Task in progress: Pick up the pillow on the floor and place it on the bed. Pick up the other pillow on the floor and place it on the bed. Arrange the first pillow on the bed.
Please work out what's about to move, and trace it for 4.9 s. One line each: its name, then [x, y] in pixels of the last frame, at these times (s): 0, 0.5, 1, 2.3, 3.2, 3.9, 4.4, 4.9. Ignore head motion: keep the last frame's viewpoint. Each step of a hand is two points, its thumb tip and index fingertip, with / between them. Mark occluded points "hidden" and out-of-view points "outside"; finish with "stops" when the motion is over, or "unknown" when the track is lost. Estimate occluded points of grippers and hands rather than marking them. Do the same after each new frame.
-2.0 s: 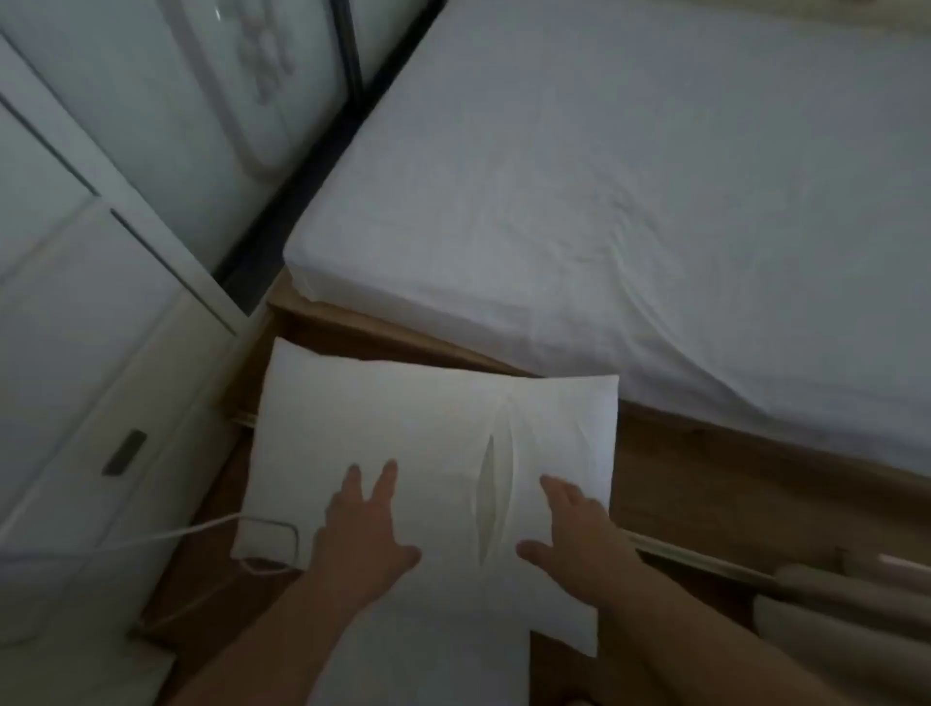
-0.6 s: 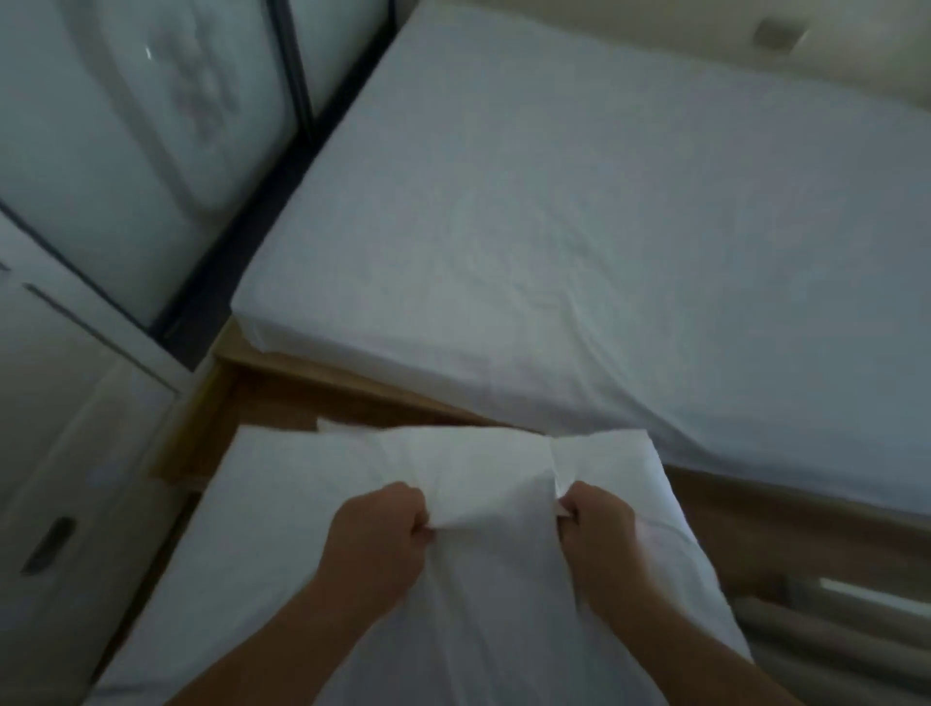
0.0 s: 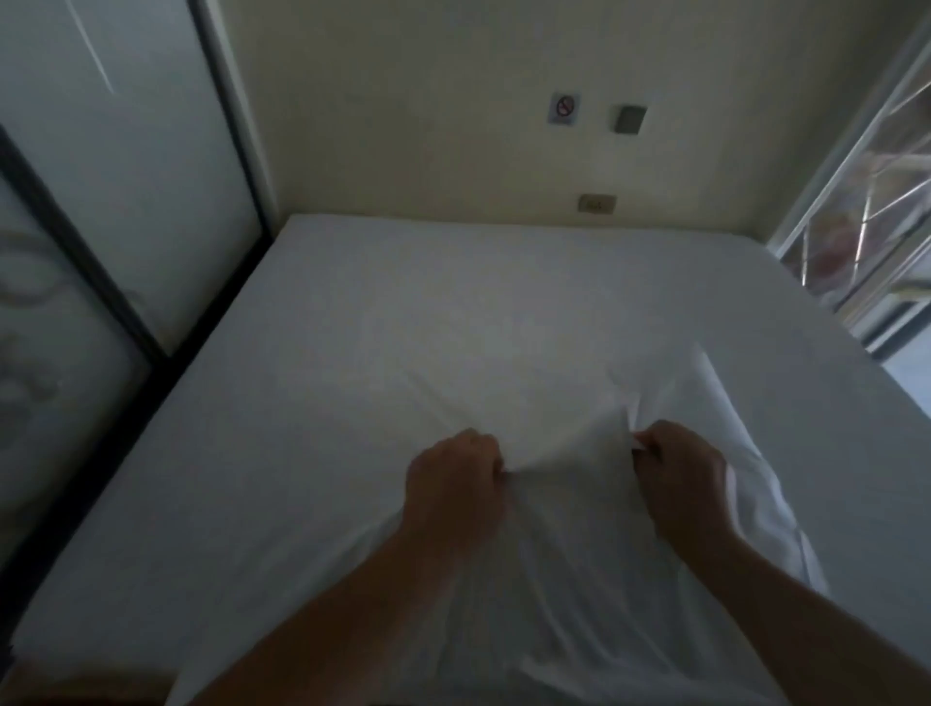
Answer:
white pillow: [524, 560] [562, 418] [562, 418] [562, 418] [562, 418] [562, 418] [562, 418] hidden
white pillow: outside outside outside outside [183, 415] [233, 417] [263, 370] [252, 252]
left hand: [500, 470]/[492, 469] [501, 480]/[484, 448] outside outside [248, 471]/[223, 441] [288, 436]/[242, 410] [286, 398]/[273, 408] [265, 274]/[249, 274]
right hand: [639, 455]/[648, 466] [603, 478]/[607, 460] outside/[372, 687] outside [291, 395]/[284, 368] [283, 372]/[343, 368] [310, 362]/[328, 364] [301, 240]/[325, 237]

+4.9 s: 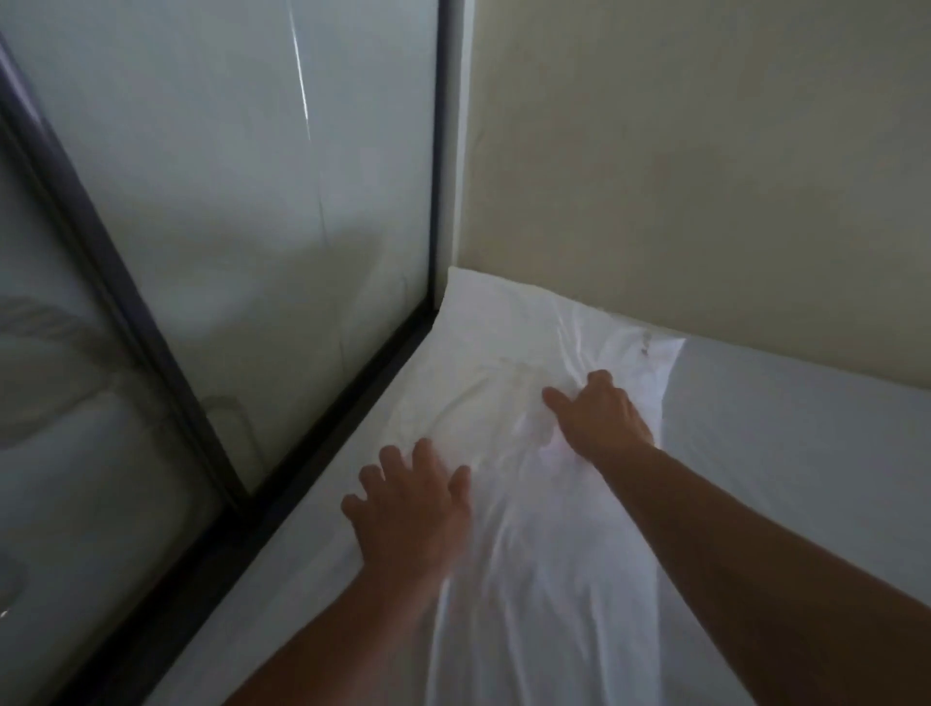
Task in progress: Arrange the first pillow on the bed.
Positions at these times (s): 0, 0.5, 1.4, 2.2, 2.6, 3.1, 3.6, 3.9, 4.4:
white pillow: [509, 509] [456, 479] [471, 474] hidden hidden [564, 381] [561, 340] [547, 350] [569, 359]
left hand: [467, 464]/[428, 442] [503, 515]/[461, 466] [511, 494]/[454, 473] unknown
right hand: [548, 387]/[588, 382] [494, 392]/[542, 376] [473, 421]/[504, 405] unknown

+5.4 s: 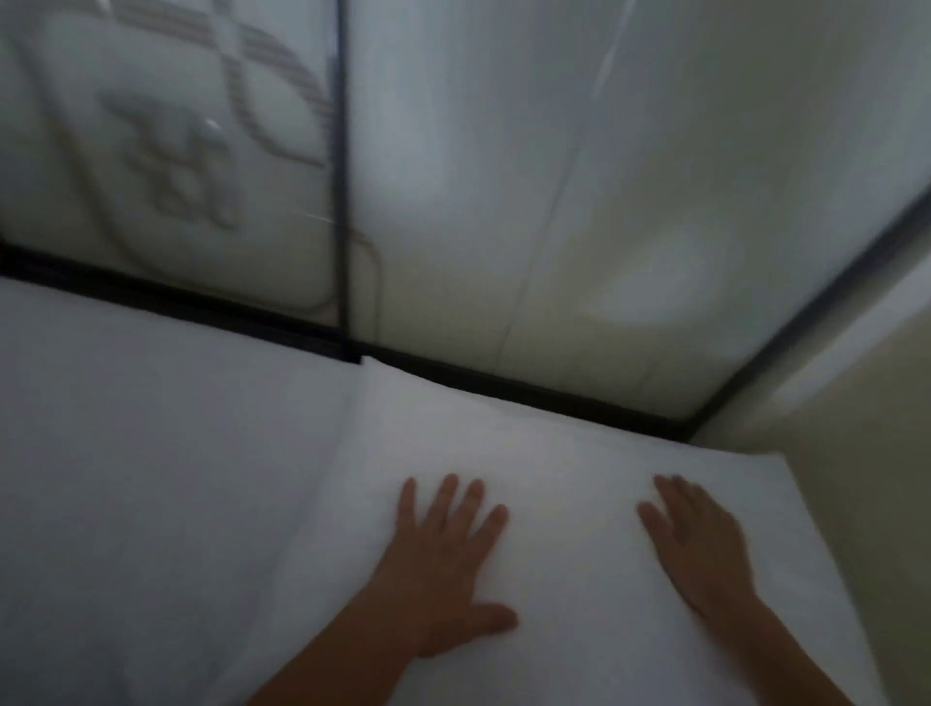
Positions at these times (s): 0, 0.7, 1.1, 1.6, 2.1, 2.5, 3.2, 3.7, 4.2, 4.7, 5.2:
white pillow: [560, 575] [552, 548] [551, 549] [527, 538] [550, 542] [544, 555] [553, 558] [545, 539] [563, 566] [519, 549] [524, 578]
left hand: [516, 608]/[506, 499] [482, 516]/[486, 458] [500, 537]/[501, 479] [427, 569]/[444, 514] [477, 570]/[484, 499] [488, 589]/[498, 516] [487, 597]/[496, 535] [531, 486]/[549, 468] [518, 482]/[547, 453] [441, 430]/[474, 415] [371, 461]/[430, 456]
right hand: [651, 505]/[663, 475] [556, 527]/[572, 492] [561, 517]/[573, 486] [538, 518]/[561, 496] [627, 509]/[661, 493] [639, 533]/[675, 519] [628, 528]/[673, 520] [632, 482]/[685, 490] [657, 583]/[716, 626] [546, 651]/outside [362, 586]/[421, 636]

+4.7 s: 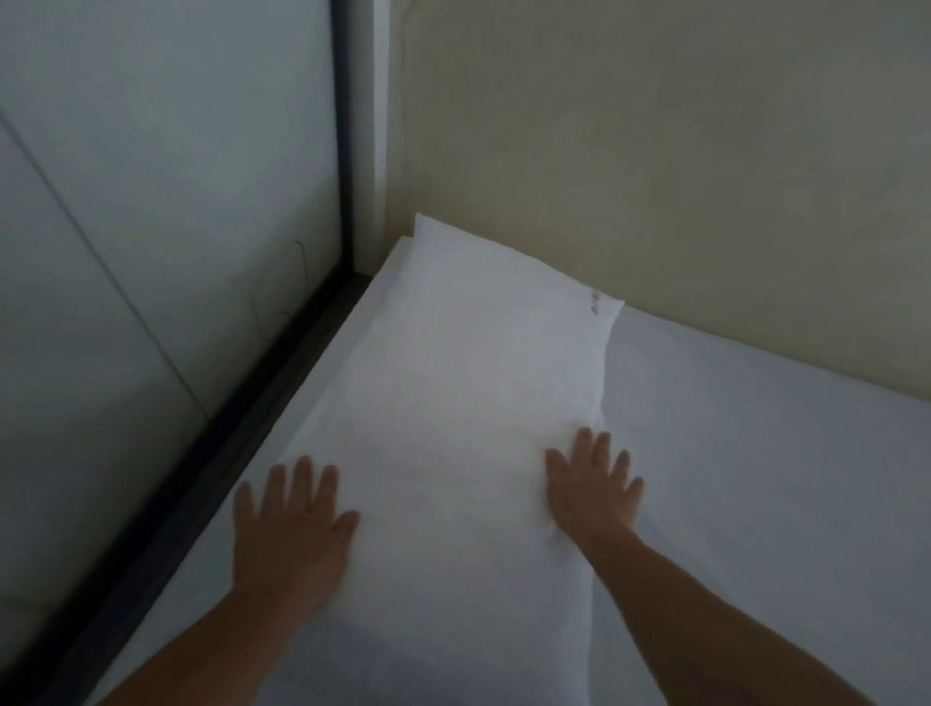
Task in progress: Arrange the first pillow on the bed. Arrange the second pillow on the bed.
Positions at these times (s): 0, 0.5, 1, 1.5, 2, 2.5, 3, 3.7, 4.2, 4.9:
white pillow: [458, 451] [499, 522] stops
left hand: [349, 507]/[328, 461] [432, 604]/[429, 524] outside outside outside unknown
right hand: [556, 453]/[588, 427] [550, 609]/[580, 551] outside outside outside unknown

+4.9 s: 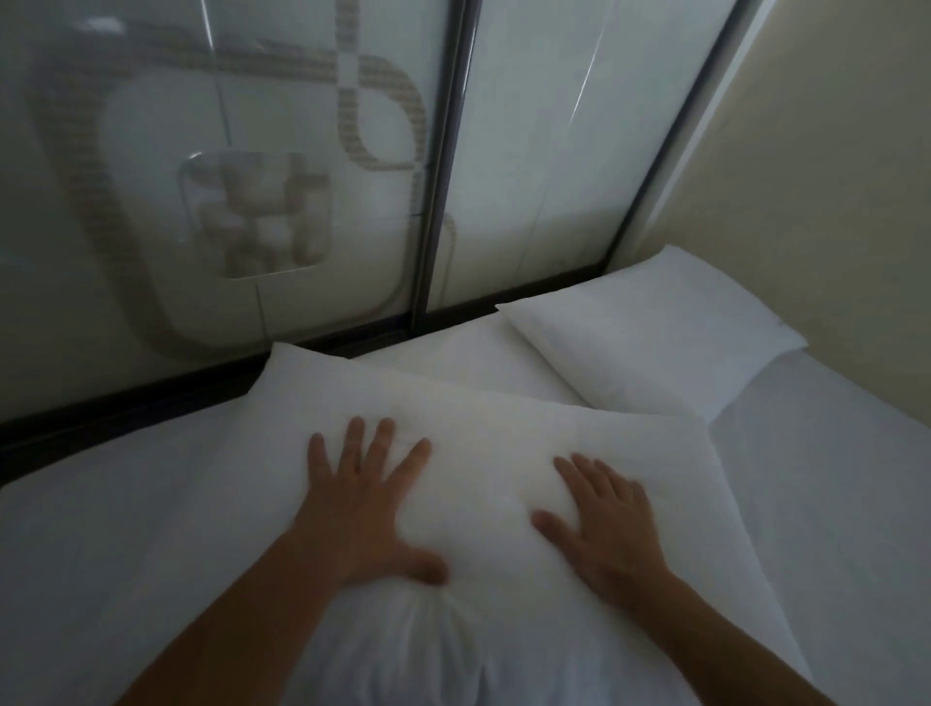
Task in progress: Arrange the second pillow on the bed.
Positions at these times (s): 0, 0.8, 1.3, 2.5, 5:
white pillow: [473, 539] [457, 497] [484, 521] [420, 514] [399, 526]
left hand: [449, 566]/[422, 429] [440, 538]/[426, 511] [415, 449]/[388, 460] [352, 560]/[343, 555] [168, 592]/[86, 662]
right hand: [538, 513]/[555, 457] [544, 493]/[551, 504] [559, 356]/[575, 393] [540, 355]/[538, 362] [550, 358]/[551, 366]

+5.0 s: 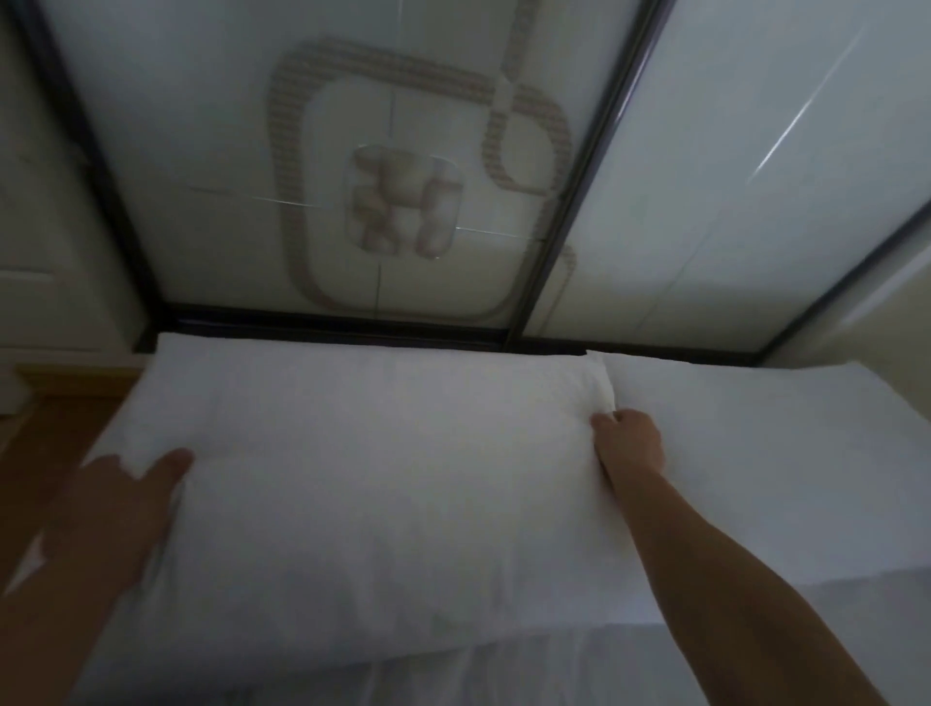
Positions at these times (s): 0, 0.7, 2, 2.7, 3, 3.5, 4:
white pillow: [371, 495] [405, 461] [395, 464] [396, 474] [385, 476] [381, 485] [405, 525]
left hand: [186, 445]/[134, 469] [180, 419]/[128, 427] [306, 474]/[274, 414] [278, 589]/[290, 534] [232, 657]/[250, 651] [256, 649]/[242, 655] [354, 573]/[334, 481]
right hand: [602, 418]/[604, 428] [613, 397]/[617, 407] [479, 440]/[498, 398] [529, 548]/[514, 495] [541, 558]/[532, 543] [546, 627]/[536, 585] [508, 564]/[512, 489]

